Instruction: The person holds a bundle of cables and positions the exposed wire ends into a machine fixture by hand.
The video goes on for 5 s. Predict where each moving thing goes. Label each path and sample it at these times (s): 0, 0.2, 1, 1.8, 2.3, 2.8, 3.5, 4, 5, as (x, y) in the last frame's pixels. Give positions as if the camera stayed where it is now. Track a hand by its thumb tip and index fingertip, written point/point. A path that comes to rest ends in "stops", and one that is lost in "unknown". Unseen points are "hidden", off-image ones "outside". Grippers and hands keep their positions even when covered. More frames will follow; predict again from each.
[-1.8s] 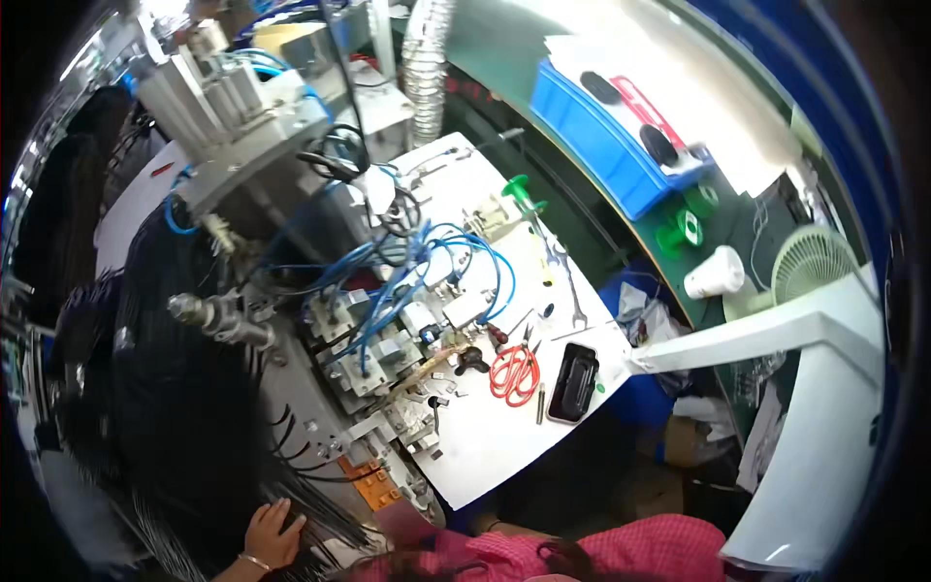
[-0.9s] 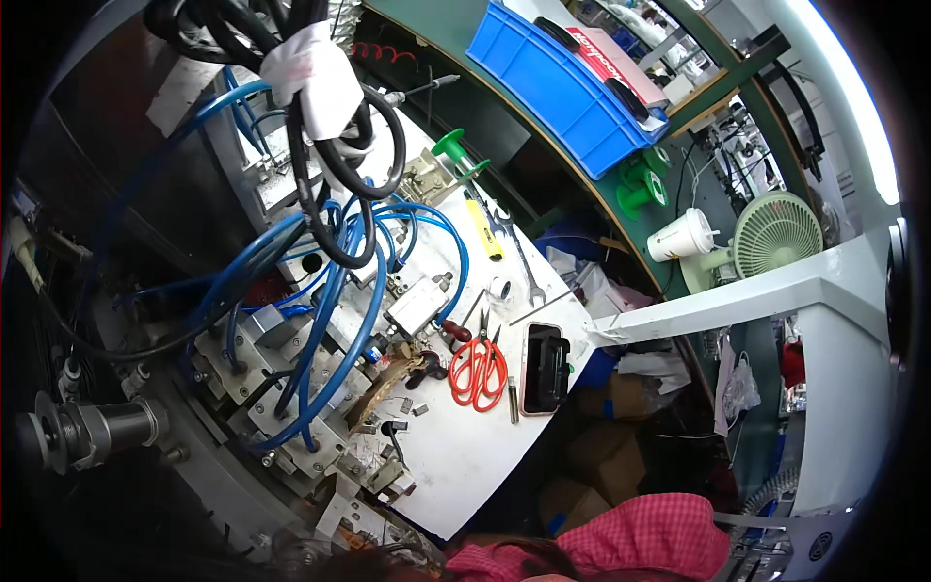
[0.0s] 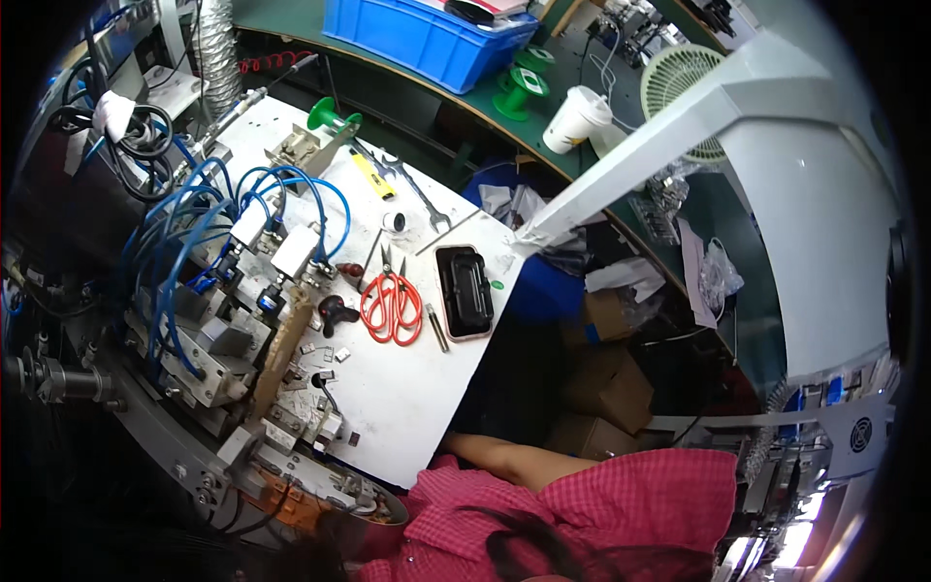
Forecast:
bundle of black cables: hidden hidden hidden hidden (183, 571) (169, 544) (163, 537) (166, 536) (172, 539)
left hand: (222, 567)/(207, 534) (246, 576)/(233, 546) (214, 558)/(214, 532) outside/(237, 575) (268, 540)/(275, 531) (278, 518)/(273, 502) (275, 516)/(268, 504) (286, 517)/(282, 509) (274, 517)/(272, 500)
right hand: (428, 529)/(424, 517) (426, 530)/(421, 519) (359, 438)/(352, 423) (432, 405)/(426, 386) outside (321, 429)/(313, 421) (302, 450)/(299, 448) (298, 437)/(305, 438) (295, 448)/(289, 443)

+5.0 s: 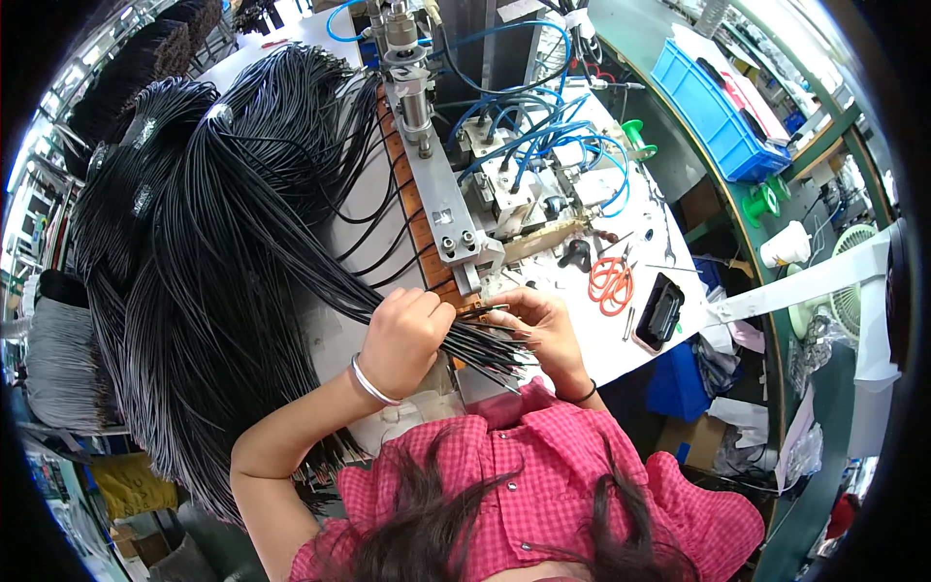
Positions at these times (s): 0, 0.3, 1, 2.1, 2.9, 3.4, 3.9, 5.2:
right hand: (498, 304)/(496, 297) (500, 306)/(497, 304) (502, 301)/(502, 310) (499, 319)/(498, 317) (497, 308)/(499, 309) (503, 305)/(499, 299) (507, 306)/(506, 307) (502, 305)/(498, 300)

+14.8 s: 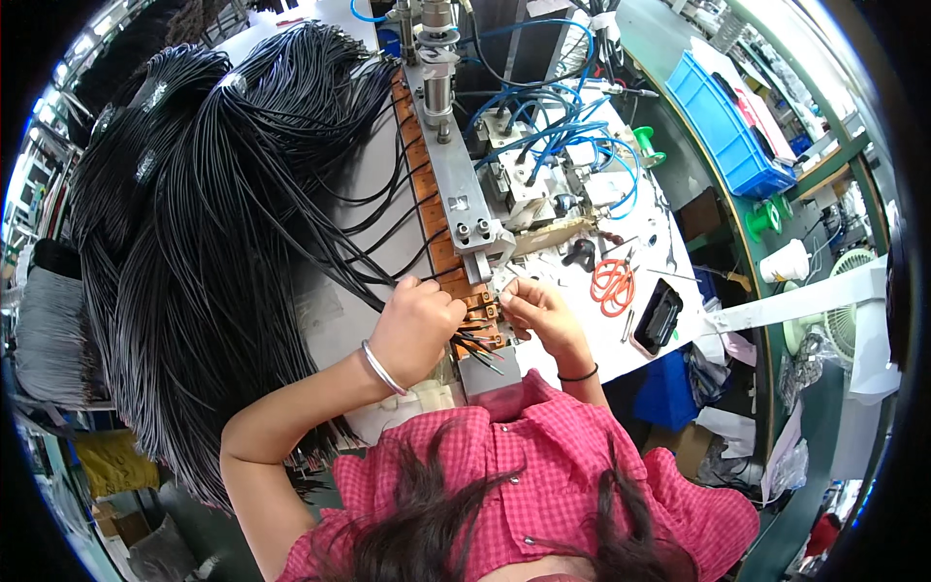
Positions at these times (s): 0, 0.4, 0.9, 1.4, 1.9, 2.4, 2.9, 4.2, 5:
right hand: (502, 296)/(508, 308) (500, 302)/(498, 291) (507, 297)/(505, 294) (510, 298)/(507, 298) (507, 305)/(508, 303) (501, 298)/(506, 308) (502, 299)/(502, 298) (504, 295)/(504, 304) (503, 301)/(500, 293)

